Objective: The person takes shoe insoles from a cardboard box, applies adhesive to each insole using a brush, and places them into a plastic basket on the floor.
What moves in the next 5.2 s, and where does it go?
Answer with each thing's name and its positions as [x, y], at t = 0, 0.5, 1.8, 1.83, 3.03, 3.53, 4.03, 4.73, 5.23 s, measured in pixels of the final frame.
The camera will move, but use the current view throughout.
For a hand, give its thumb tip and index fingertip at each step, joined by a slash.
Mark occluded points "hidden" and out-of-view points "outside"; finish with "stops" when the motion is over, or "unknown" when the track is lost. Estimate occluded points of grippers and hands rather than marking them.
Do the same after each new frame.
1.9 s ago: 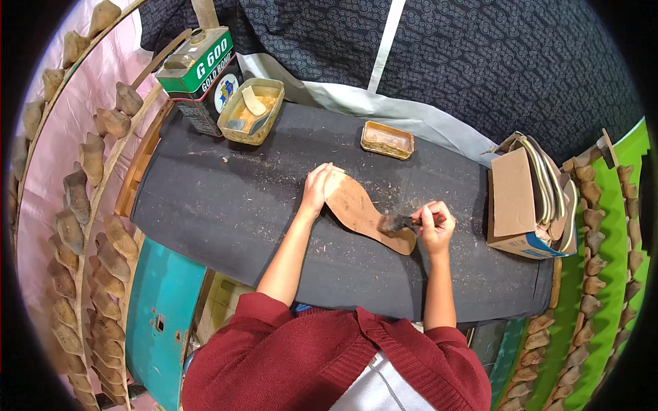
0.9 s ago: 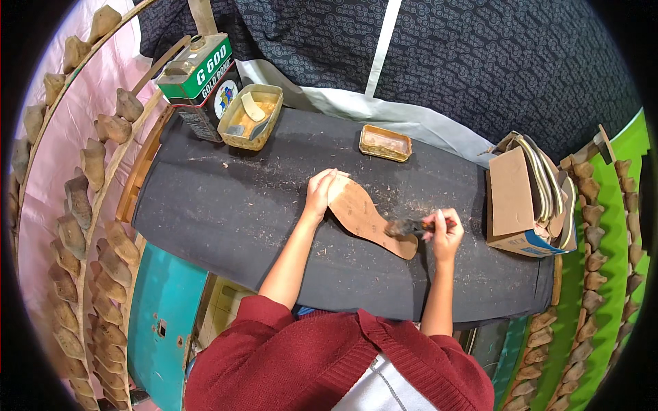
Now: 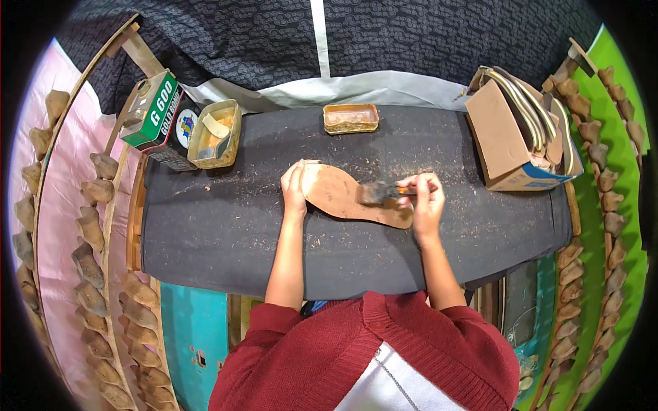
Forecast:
tan shoe insole: [353, 199] [361, 200] [361, 203] [361, 203] [352, 198] [344, 198] [338, 198] [343, 200] [372, 250]
glue brush with dark bristles: [389, 191] [423, 206] [443, 199] [443, 197] [432, 201] [393, 117] [360, 113] [379, 113] [367, 106]
left hand: [300, 163]/[315, 164] [294, 163]/[312, 163] [289, 167]/[306, 165] [289, 167]/[306, 165] [286, 166]/[303, 163] [290, 163]/[305, 161] [292, 161]/[309, 159] [290, 163]/[306, 161] [275, 199]/[298, 194]
right hand: [422, 178]/[415, 181] [458, 189]/[449, 194] [467, 188]/[460, 189] [469, 188]/[462, 189] [465, 184]/[457, 187] [433, 113]/[420, 116] [380, 92]/[374, 99] [411, 107]/[408, 110] [440, 190]/[416, 203]

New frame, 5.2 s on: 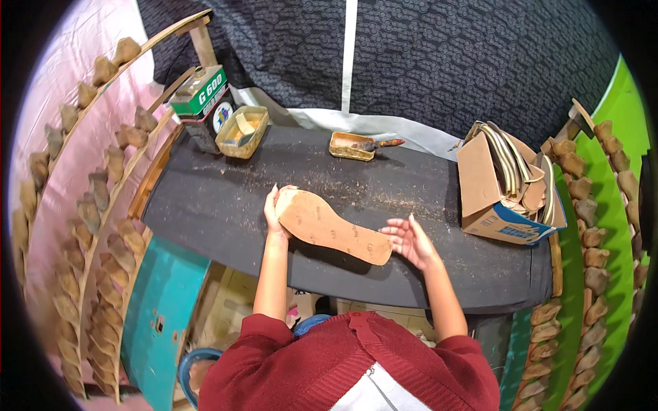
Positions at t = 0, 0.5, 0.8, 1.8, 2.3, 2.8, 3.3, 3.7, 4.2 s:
tan shoe insole: [331, 228] [327, 370] outside outside outside outside hidden hidden hidden
left hand: [274, 187]/[293, 189] [226, 314]/[248, 303] [217, 383]/[227, 370] outside [236, 406]/[230, 402] [246, 376]/[230, 363] [349, 340]/[335, 317] [445, 306]/[444, 285] [521, 253]/[522, 235]
right hand: [413, 214]/[389, 223] [384, 290]/[360, 310] [327, 331]/[317, 349] [252, 378]/[257, 381] [272, 368]/[276, 368] [308, 351]/[306, 338] [406, 335]/[409, 317] [482, 315]/[486, 301] [533, 273]/[544, 263]

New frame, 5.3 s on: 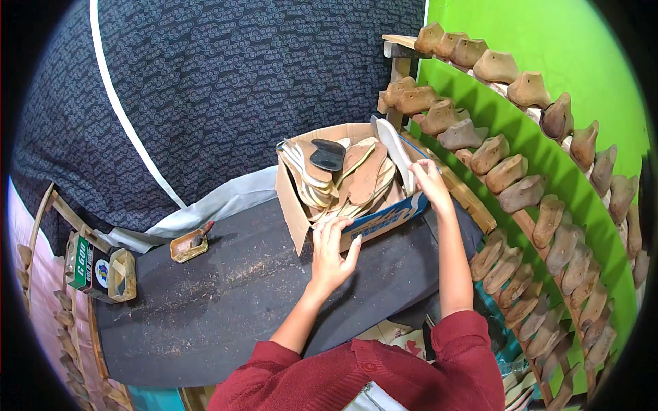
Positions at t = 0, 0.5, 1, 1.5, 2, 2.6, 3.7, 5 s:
glue brush with dark bristles: [202, 233] [202, 233] [202, 233] [202, 233] [202, 233] [202, 233] [180, 233] [181, 297]
tan shoe insole: [395, 154] [420, 188] [416, 279] [300, 360] [201, 339] [193, 299] [190, 295] [183, 294]
left hand: [356, 240]/[348, 223] [355, 245]/[349, 223] [320, 316]/[342, 290] [225, 361]/[251, 343] [157, 342]/[165, 318] [156, 293]/[164, 276] [152, 292]/[164, 275] [145, 295]/[162, 279]
right hand: [409, 164]/[416, 162] [429, 236]/[431, 215] [408, 336]/[436, 298] [357, 363]/[352, 340] [256, 343]/[239, 321] [234, 250]/[241, 257] [191, 241]/[187, 235] [198, 292]/[197, 290]

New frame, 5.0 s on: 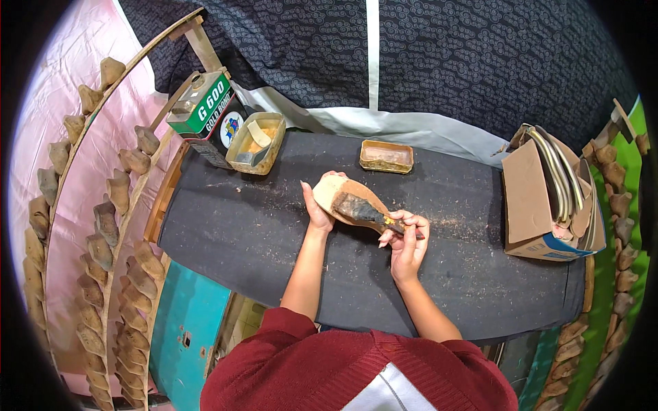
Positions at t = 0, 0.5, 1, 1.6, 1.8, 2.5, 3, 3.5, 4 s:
glue brush with dark bristles: [372, 215] [370, 216] [390, 222] [371, 211] [380, 219] [379, 208] [430, 236] [386, 203] [432, 240]
right hand: [412, 226]/[409, 221] [410, 228]/[407, 223] [434, 218]/[430, 219] [411, 223]/[405, 218] [418, 222]/[413, 223] [418, 213]/[411, 214] [455, 218]/[449, 228] [421, 214]/[415, 211] [453, 219]/[448, 229]

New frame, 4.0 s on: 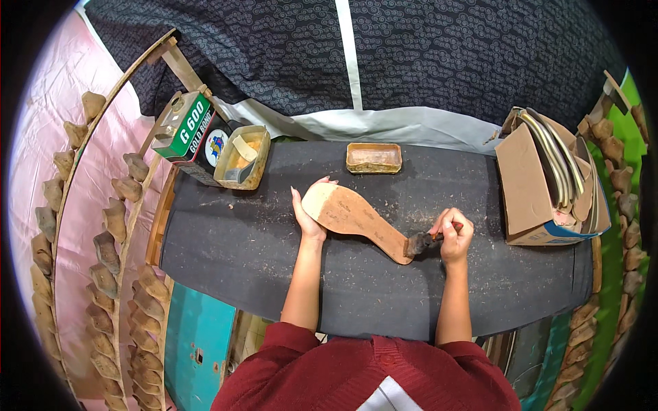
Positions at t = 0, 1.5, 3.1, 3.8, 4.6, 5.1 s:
glue brush with dark bristles: [426, 241] [406, 240] [420, 274] [438, 259] [439, 241] [436, 253]
right hand: [445, 218]/[443, 228] [441, 239]/[438, 242] [462, 271]/[456, 272] [472, 253]/[464, 255] [474, 237]/[467, 241] [474, 241]/[466, 244]

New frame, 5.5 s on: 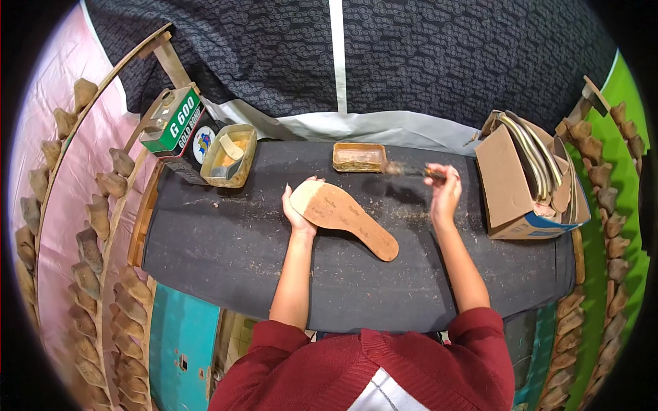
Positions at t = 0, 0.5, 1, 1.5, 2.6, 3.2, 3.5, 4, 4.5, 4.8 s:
glue brush with dark bristles: [413, 171] [378, 153] stops
tan shoe insole: [345, 216] [340, 214] [341, 212] [337, 219] outside outside outside outside hidden hidden
left hand: [286, 186]/[314, 177] [285, 186]/[310, 176] [285, 185]/[309, 173] [277, 185]/[304, 174] outside outside outside [267, 408]/[257, 402] [393, 364]/[388, 352] [483, 324]/[487, 312]
right hand: [451, 167]/[440, 168] [399, 142]/[398, 141] [404, 198]/[391, 200] [414, 237]/[390, 245] [266, 393]/[270, 393] [282, 399]/[286, 394] [285, 402]/[288, 398] [295, 396]/[284, 386] [437, 350]/[440, 337] [508, 322]/[516, 308]

